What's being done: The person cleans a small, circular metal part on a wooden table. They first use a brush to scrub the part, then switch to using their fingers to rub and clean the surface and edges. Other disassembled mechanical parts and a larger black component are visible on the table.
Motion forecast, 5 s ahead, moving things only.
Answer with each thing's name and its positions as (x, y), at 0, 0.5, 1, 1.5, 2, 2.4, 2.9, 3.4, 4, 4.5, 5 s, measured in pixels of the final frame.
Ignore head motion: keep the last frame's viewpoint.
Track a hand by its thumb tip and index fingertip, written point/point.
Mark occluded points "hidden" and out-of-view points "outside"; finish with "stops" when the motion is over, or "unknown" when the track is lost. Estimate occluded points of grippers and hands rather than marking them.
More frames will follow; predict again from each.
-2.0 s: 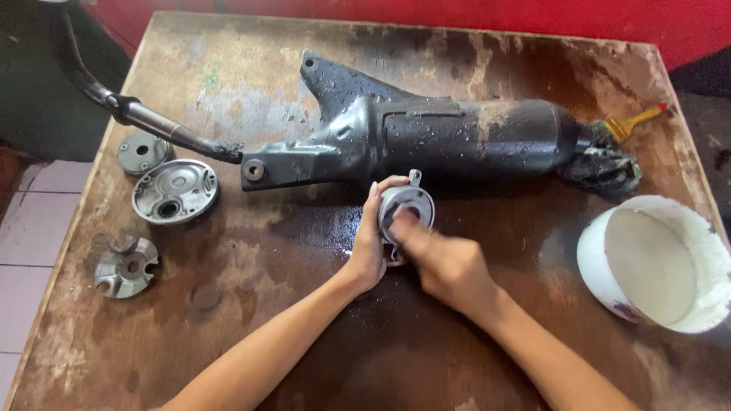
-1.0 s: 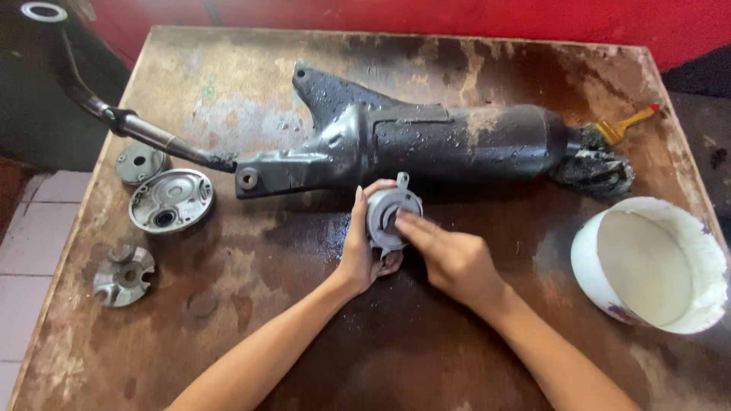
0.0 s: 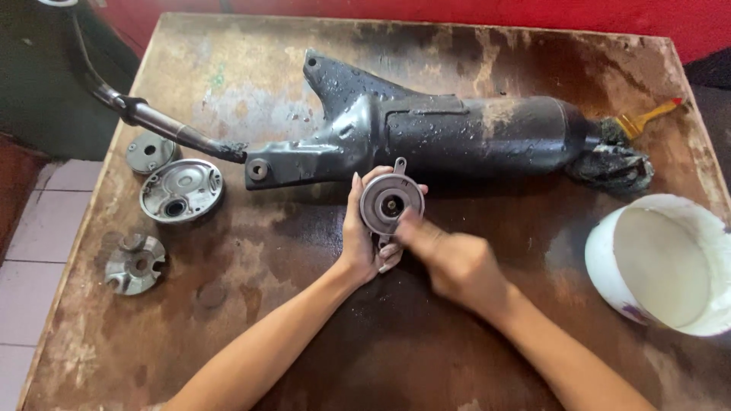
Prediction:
round silver metal cover with mounting tabs: (392, 205) (391, 203) (393, 203) (401, 212) (422, 217) (418, 216) (419, 218) (422, 222) (408, 215) stops
dark folded piece of sandpaper: (404, 221) (401, 218) (393, 229) (397, 233) (402, 223) (405, 222) (412, 212) (426, 214) (419, 206) (419, 199) (415, 192)
left hand: (354, 176)/(395, 172) (352, 175)/(395, 169) (355, 177)/(395, 167) (371, 182)/(397, 172) (389, 195)/(419, 185) (388, 195)/(418, 185) (389, 194)/(421, 185) (394, 196)/(424, 189) (388, 189)/(422, 187) (386, 187)/(422, 185) (391, 190)/(419, 179)
right hand: (423, 249)/(402, 231) (425, 247)/(401, 229) (429, 246)/(403, 227) (424, 247)/(398, 230) (437, 232)/(416, 206) (428, 240)/(410, 216) (432, 235)/(412, 211) (440, 229)/(422, 205) (415, 245)/(414, 212) (427, 234)/(422, 202) (437, 228)/(415, 206)

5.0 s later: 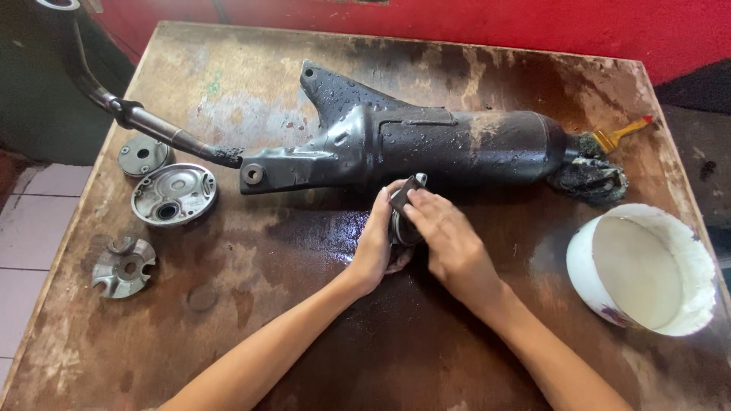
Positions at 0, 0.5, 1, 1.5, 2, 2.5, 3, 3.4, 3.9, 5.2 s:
round silver metal cover with mounting tabs: (402, 219) (405, 213) (412, 211) (406, 220) (399, 228) (405, 237) (408, 224) (407, 221) (410, 220) (392, 214)
dark folded piece of sandpaper: (405, 198) (423, 186) (399, 225) (411, 207) (407, 203) (426, 233) (412, 207) (403, 212) (384, 241) (410, 206)
left hand: (382, 195)/(410, 186) (387, 190)/(413, 180) (394, 201)/(421, 189) (400, 204)/(415, 193) (373, 201)/(421, 202) (405, 205)/(430, 207) (393, 202)/(420, 189) (376, 194)/(419, 193) (386, 192)/(420, 191) (362, 184)/(400, 180)
right hand: (427, 232)/(406, 211) (435, 224)/(423, 197) (438, 238)/(412, 221) (423, 241)/(418, 214) (402, 264)/(404, 214) (415, 254)/(419, 217) (429, 229)/(419, 208) (416, 244)/(408, 223) (418, 247)/(401, 232) (422, 234)/(413, 207)

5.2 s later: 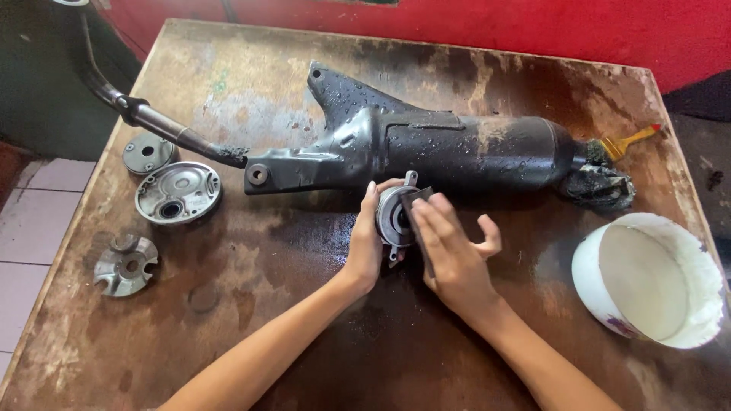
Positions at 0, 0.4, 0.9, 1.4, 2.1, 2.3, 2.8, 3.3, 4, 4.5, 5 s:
round silver metal cover with mounting tabs: (397, 217) (399, 212) (399, 212) (404, 211) (401, 214) (403, 217) (398, 211) (399, 207) (415, 216) (410, 213) (406, 208)
dark folded piece of sandpaper: (416, 210) (400, 218) (405, 209) (408, 210) (422, 198) (423, 200) (419, 197) (414, 212) (416, 208) (396, 229) (403, 231)
left hand: (368, 186)/(406, 183) (363, 188)/(398, 182) (368, 189)/(403, 183) (372, 185)/(406, 180) (371, 185)/(406, 180) (372, 187)/(410, 183) (369, 180)/(405, 179) (368, 174)/(406, 176) (390, 185)/(422, 183) (388, 186)/(417, 178) (401, 196)/(406, 179)
right hand: (427, 238)/(419, 211) (415, 249)/(410, 216) (410, 244)/(418, 203) (400, 255)/(407, 211) (414, 248)/(411, 215) (412, 248)/(407, 217) (414, 253)/(406, 223) (412, 254)/(404, 223) (414, 254)/(407, 222) (410, 266)/(397, 235) (421, 253)/(413, 220)

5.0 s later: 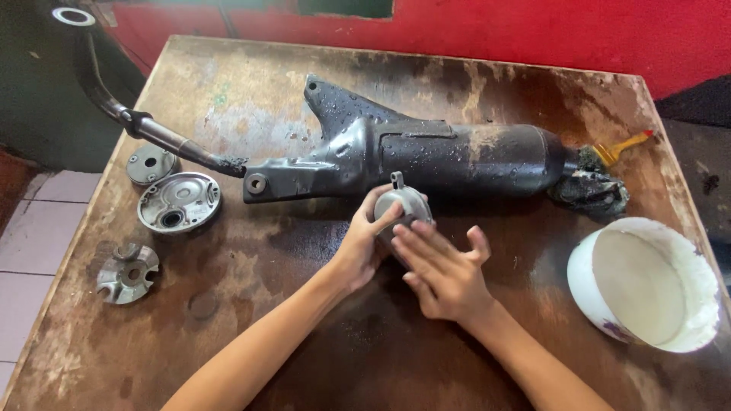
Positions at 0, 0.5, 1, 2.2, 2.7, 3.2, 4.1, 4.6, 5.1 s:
round silver metal cover with mounting tabs: (401, 215) (405, 214) (402, 227) (393, 236) (393, 239) (387, 231) (382, 227) (391, 230) (401, 224)
dark folded piece of sandpaper: (397, 237) (425, 211) (418, 201) (398, 221) (400, 215) (405, 211) (409, 213) (394, 232) (389, 229)
left hand: (395, 203)/(401, 186) (375, 197)/(409, 191) (373, 210)/(395, 203) (359, 201)/(413, 194) (363, 205)/(415, 187) (357, 202)/(403, 186) (353, 198)/(399, 182) (360, 201)/(403, 187) (371, 195)/(413, 184)
right hand: (415, 259)/(407, 227) (421, 249)/(416, 217) (417, 246)/(415, 210) (400, 269)/(390, 238) (407, 261)/(397, 232) (404, 259)/(404, 223) (408, 276)/(401, 238) (405, 265)/(396, 232) (402, 261)/(392, 228)

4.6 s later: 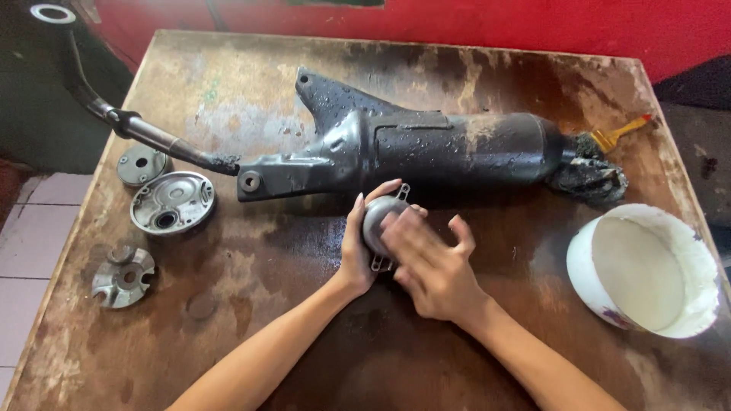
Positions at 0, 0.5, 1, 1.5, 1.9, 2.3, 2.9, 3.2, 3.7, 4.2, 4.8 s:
round silver metal cover with mounting tabs: (387, 225) (398, 218) (399, 219) (395, 226) (402, 229) (400, 223) (391, 220) (393, 222) (393, 230) (391, 222) (398, 223)
dark folded piece of sandpaper: (391, 226) (385, 224) (382, 229) (398, 213) (411, 201) (382, 234) (405, 200) (392, 222) (409, 211) (403, 200) (385, 235)
left hand: (355, 196)/(398, 180) (366, 189)/(409, 177) (365, 188)/(407, 173) (373, 195)/(413, 176) (373, 200)/(412, 180) (360, 194)/(405, 175) (357, 190)/(397, 168) (357, 191)/(400, 170) (364, 197)/(408, 180) (359, 190)/(404, 172) (360, 192)/(405, 174)
right hand: (402, 260)/(392, 227) (399, 255)/(389, 222) (397, 258)/(386, 225) (407, 247)/(397, 215) (416, 247)/(403, 215) (404, 251)/(398, 216) (409, 241)/(405, 208) (405, 247)/(399, 215) (410, 243)/(407, 208) (399, 255)/(389, 223) (402, 261)/(392, 229)

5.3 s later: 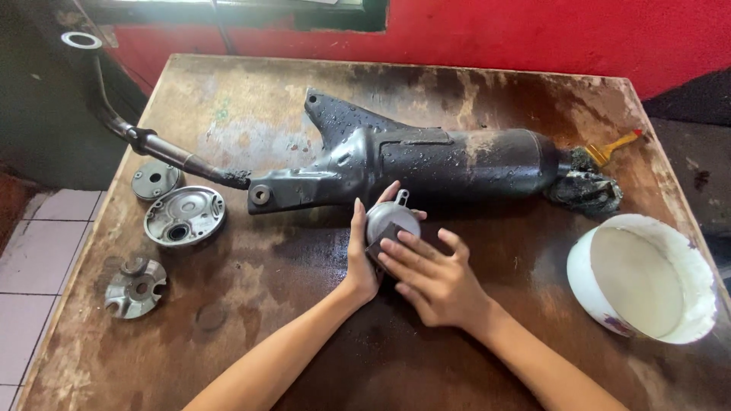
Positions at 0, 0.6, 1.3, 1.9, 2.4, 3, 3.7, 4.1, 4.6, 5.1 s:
round silver metal cover with mounting tabs: (392, 231) (389, 230) (397, 230) (401, 223) (410, 230) (411, 228) (407, 233) (399, 228) (391, 226) (388, 227)
dark folded piece of sandpaper: (386, 245) (415, 209) (412, 209) (404, 231) (416, 219) (416, 215) (421, 208) (407, 238) (407, 230) (418, 211)
left hand: (352, 201)/(397, 183) (359, 199)/(406, 182) (375, 204)/(404, 177) (371, 215)/(408, 183) (390, 225)/(414, 180) (395, 231)/(405, 180) (384, 219)/(402, 190) (365, 206)/(397, 175) (358, 203)/(392, 177) (358, 201)/(395, 177)
right hand: (405, 270)/(393, 240) (422, 260)/(414, 221) (405, 268)/(397, 235) (415, 263)/(406, 229) (426, 253)/(415, 220) (427, 263)/(415, 229) (427, 265)/(412, 232) (422, 270)/(410, 235) (417, 271)/(404, 235) (422, 264)/(415, 225)

